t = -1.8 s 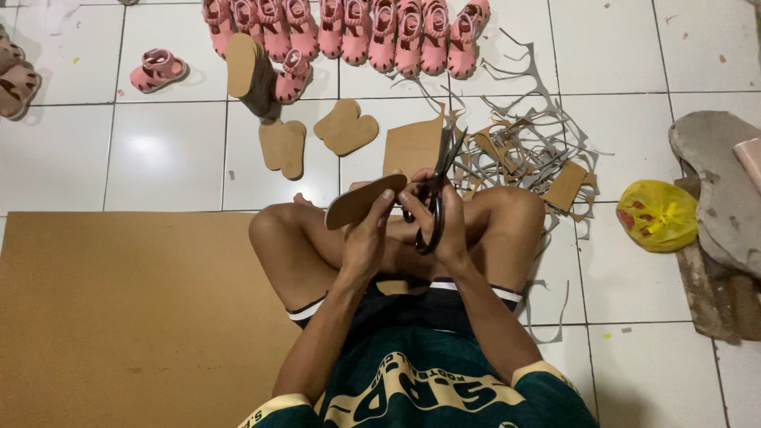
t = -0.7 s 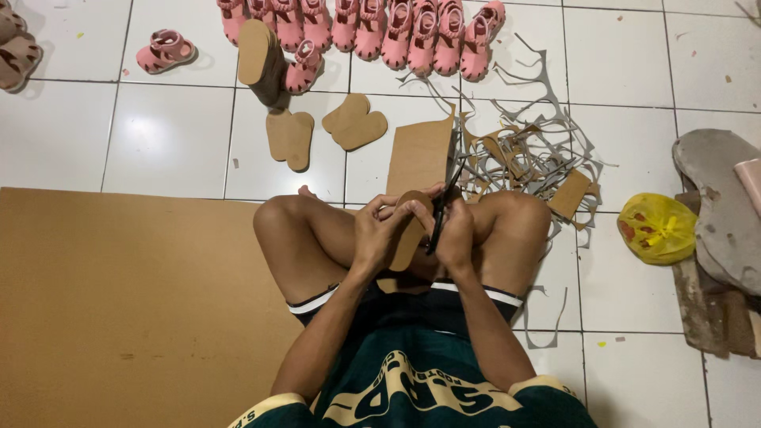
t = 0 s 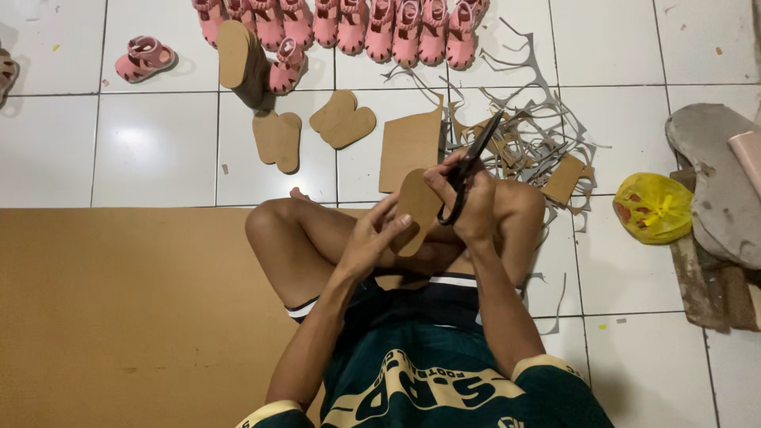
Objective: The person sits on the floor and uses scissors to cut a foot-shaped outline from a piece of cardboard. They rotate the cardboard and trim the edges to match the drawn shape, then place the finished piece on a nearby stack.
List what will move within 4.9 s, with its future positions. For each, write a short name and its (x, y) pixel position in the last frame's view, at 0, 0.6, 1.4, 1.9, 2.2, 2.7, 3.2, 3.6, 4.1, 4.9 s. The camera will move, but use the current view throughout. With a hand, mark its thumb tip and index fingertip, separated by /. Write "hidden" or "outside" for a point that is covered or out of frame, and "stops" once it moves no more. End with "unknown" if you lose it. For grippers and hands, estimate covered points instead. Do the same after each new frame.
black scissors: (466, 169) (505, 184) (471, 218) (439, 225) (412, 225) (411, 215) (412, 213) (414, 211) (418, 210) (422, 214)
foot-shaped cardboard insole: (415, 212) (373, 148) (345, 112) stops
cardboard piece with traced foot outline: (409, 146) (409, 146) (407, 156) (375, 99) (387, 108) (396, 119) (397, 117) (400, 119) (410, 134) (414, 139)
left hand: (402, 216)/(405, 197) (366, 176)/(365, 175) (407, 143)/(408, 100) (356, 130)/(348, 122) (357, 146)/(353, 133) (361, 155)/(354, 132) (362, 158)/(362, 143) (366, 160)/(365, 146) (378, 168)/(377, 155) (386, 173)/(383, 157)
right hand: (432, 173)/(445, 165) (479, 174)/(487, 169) (449, 210)/(459, 202) (422, 222)/(422, 211) (399, 229)/(396, 217) (399, 226)/(399, 203) (398, 221)/(398, 210) (402, 220)/(405, 218) (404, 215)/(404, 213) (411, 220)/(408, 224)

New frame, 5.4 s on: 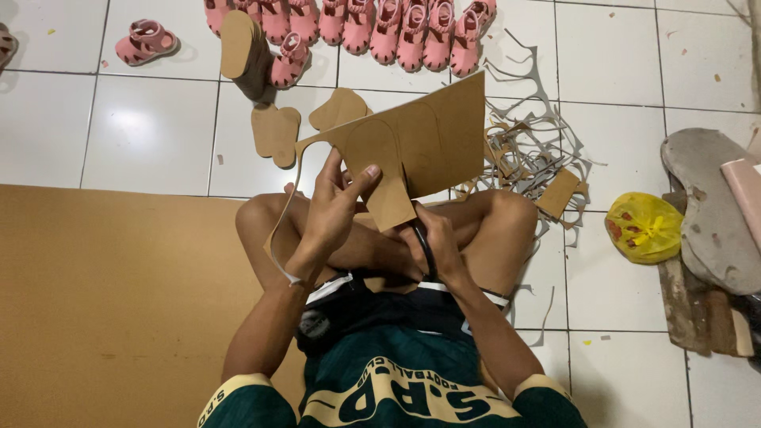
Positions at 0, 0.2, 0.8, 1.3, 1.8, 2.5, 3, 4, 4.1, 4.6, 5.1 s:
black scissors: (420, 231) (422, 234) (425, 235) (426, 241) (427, 245) (423, 225) (422, 224) (420, 216) (420, 217) stops
cardboard piece with traced foot outline: (410, 147) (414, 150) (415, 152) (414, 161) (416, 167) (415, 188) (414, 189) (408, 201) (408, 202) (403, 206) (399, 207)
left hand: (374, 169)/(368, 148) (378, 174)/(372, 158) (381, 179)/(374, 163) (382, 168)/(364, 183) (384, 175)/(361, 192) (391, 183)/(368, 200) (388, 187)/(362, 217) (389, 192)/(358, 216) (389, 191)/(358, 215) (389, 192)/(358, 211) (386, 192)/(360, 209)
right hand: (402, 223)/(401, 216) (403, 220)/(403, 221) (406, 222)/(406, 224) (408, 223)/(405, 221) (411, 228)/(404, 221) (404, 222)/(408, 219) (404, 216)/(411, 218) (411, 222)/(413, 228) (409, 222)/(411, 227) stops

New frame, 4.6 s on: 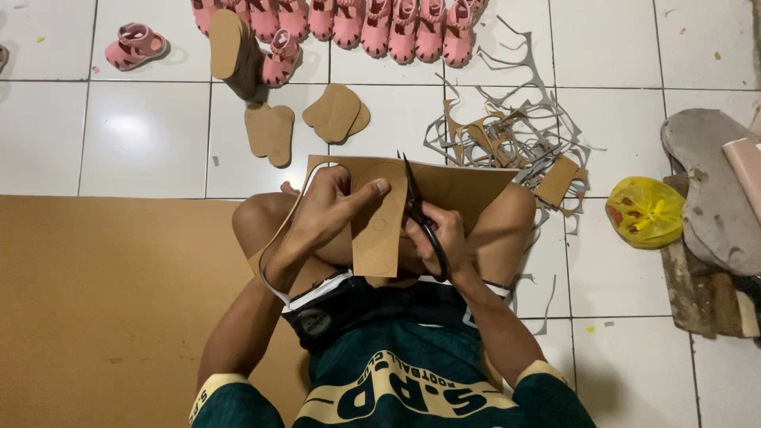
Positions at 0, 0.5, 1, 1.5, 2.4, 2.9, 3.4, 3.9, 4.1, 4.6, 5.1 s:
black scissors: (416, 212) (417, 216) (405, 193) (398, 186) (406, 188) (408, 190) (401, 188) (404, 193) stops
cardboard piece with traced foot outline: (400, 200) (395, 202) (377, 178) (365, 176) (357, 179) (353, 180) (347, 177) (343, 177) (343, 176) (343, 172) (343, 162)
left hand: (384, 186)/(355, 207) (382, 187)/(356, 205) (394, 193)/(376, 166) (368, 177)/(387, 173) (370, 183)/(346, 149) (367, 182)/(346, 145) (364, 173)/(356, 154) (362, 176)/(349, 147) (361, 175)/(349, 148) (363, 174)/(354, 143) (362, 164)/(361, 148)
right hand: (405, 218)/(404, 219) (405, 221)/(403, 219) (389, 196)/(393, 207) (385, 190)/(397, 205) (391, 194)/(390, 205) (393, 198)/(395, 211) (387, 194)/(389, 208) (389, 199)/(390, 209) (390, 198)/(390, 209) (393, 202)/(388, 200) (389, 199)/(385, 203)

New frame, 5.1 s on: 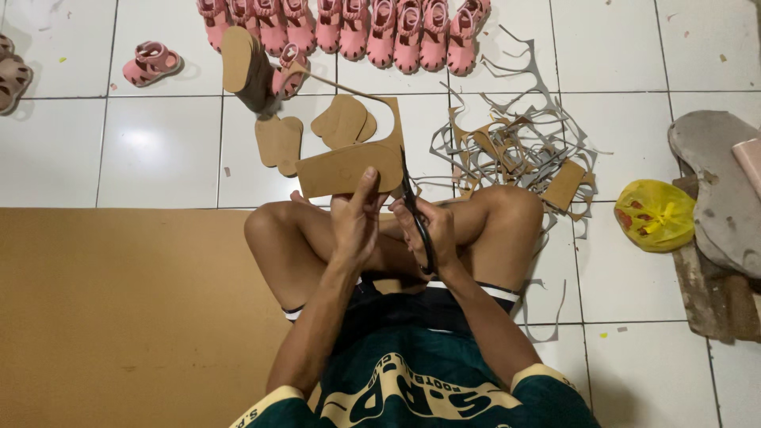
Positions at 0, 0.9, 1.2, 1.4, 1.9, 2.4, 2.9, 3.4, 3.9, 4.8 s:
cardboard piece with traced foot outline: (351, 170) (348, 169) (349, 169) (349, 168) (351, 172) (349, 171) (349, 167) (356, 162) (353, 161) (357, 155)
left hand: (370, 172)/(368, 157) (376, 179)/(378, 180) (373, 181)/(378, 181) (373, 177)/(373, 179) (373, 182)/(378, 188) (372, 185)/(375, 190) (372, 186)/(370, 200) (374, 177)/(366, 165) (376, 179)/(368, 167) (370, 174)/(367, 159)
right hand: (396, 206)/(393, 210) (397, 207)/(397, 216) (398, 209)/(391, 207) (398, 210)/(394, 212) (398, 211)/(401, 222) stops

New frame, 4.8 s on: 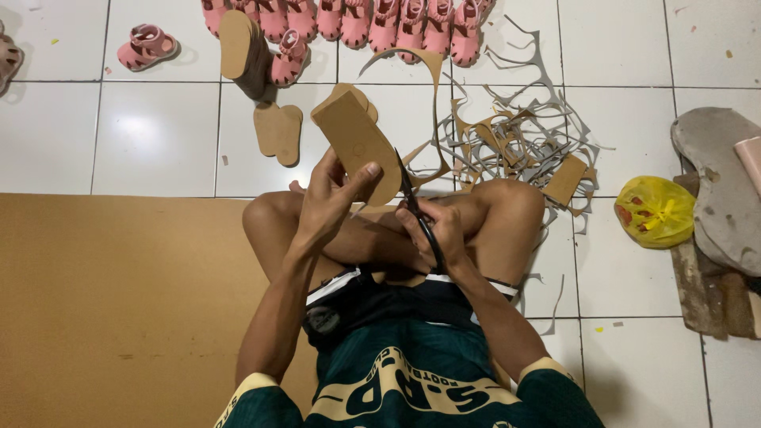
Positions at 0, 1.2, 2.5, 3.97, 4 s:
black scissors: (411, 204) (406, 210) (411, 218) (428, 228) (428, 228)
cardboard piece with traced foot outline: (358, 146) (362, 162) (375, 176) (393, 190) (393, 190)
left hand: (371, 166)/(368, 150) (374, 177)/(371, 156) (378, 177)/(375, 155) (390, 172)/(388, 154) (391, 170)/(389, 153)
right hand: (397, 210)/(399, 213) (392, 215)/(393, 215) (395, 221)/(396, 213) (424, 222)/(410, 207) (423, 222)/(410, 208)

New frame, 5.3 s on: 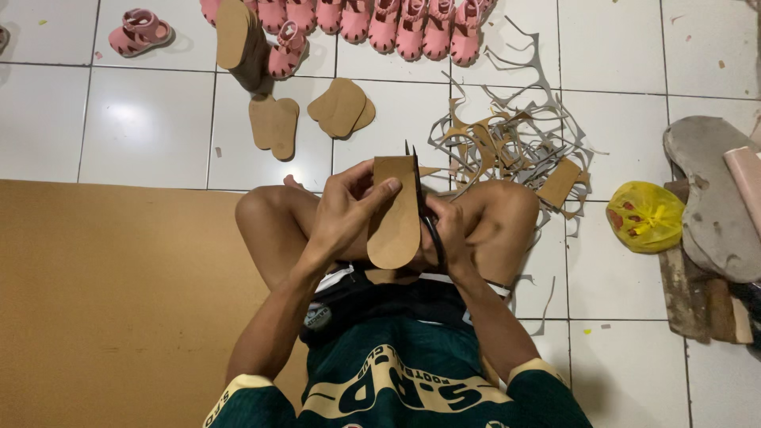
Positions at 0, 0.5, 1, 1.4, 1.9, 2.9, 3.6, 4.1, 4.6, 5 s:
black scissors: (423, 207) (422, 209) (421, 210) (420, 213) (402, 185) (405, 184) (408, 192) stops
cardboard piece with traced foot outline: (395, 212) (389, 218) (380, 216) (372, 213) (353, 173) (346, 180) (343, 174) stops
left hand: (395, 182)/(399, 166) (398, 190)/(401, 182) (392, 189)/(398, 180) (384, 189)/(388, 186) (377, 167)/(353, 138) (373, 175)/(359, 145) (368, 171)/(362, 138) (371, 168)/(365, 142) stops
right hand: (409, 209)/(408, 200) (414, 215)/(412, 206) (410, 219)/(409, 210) (410, 221)/(406, 211) (389, 191)/(386, 192) (392, 192)/(387, 195) (394, 198)/(386, 192) (390, 192)/(390, 200) (390, 197)/(384, 193) (393, 199)/(387, 193)

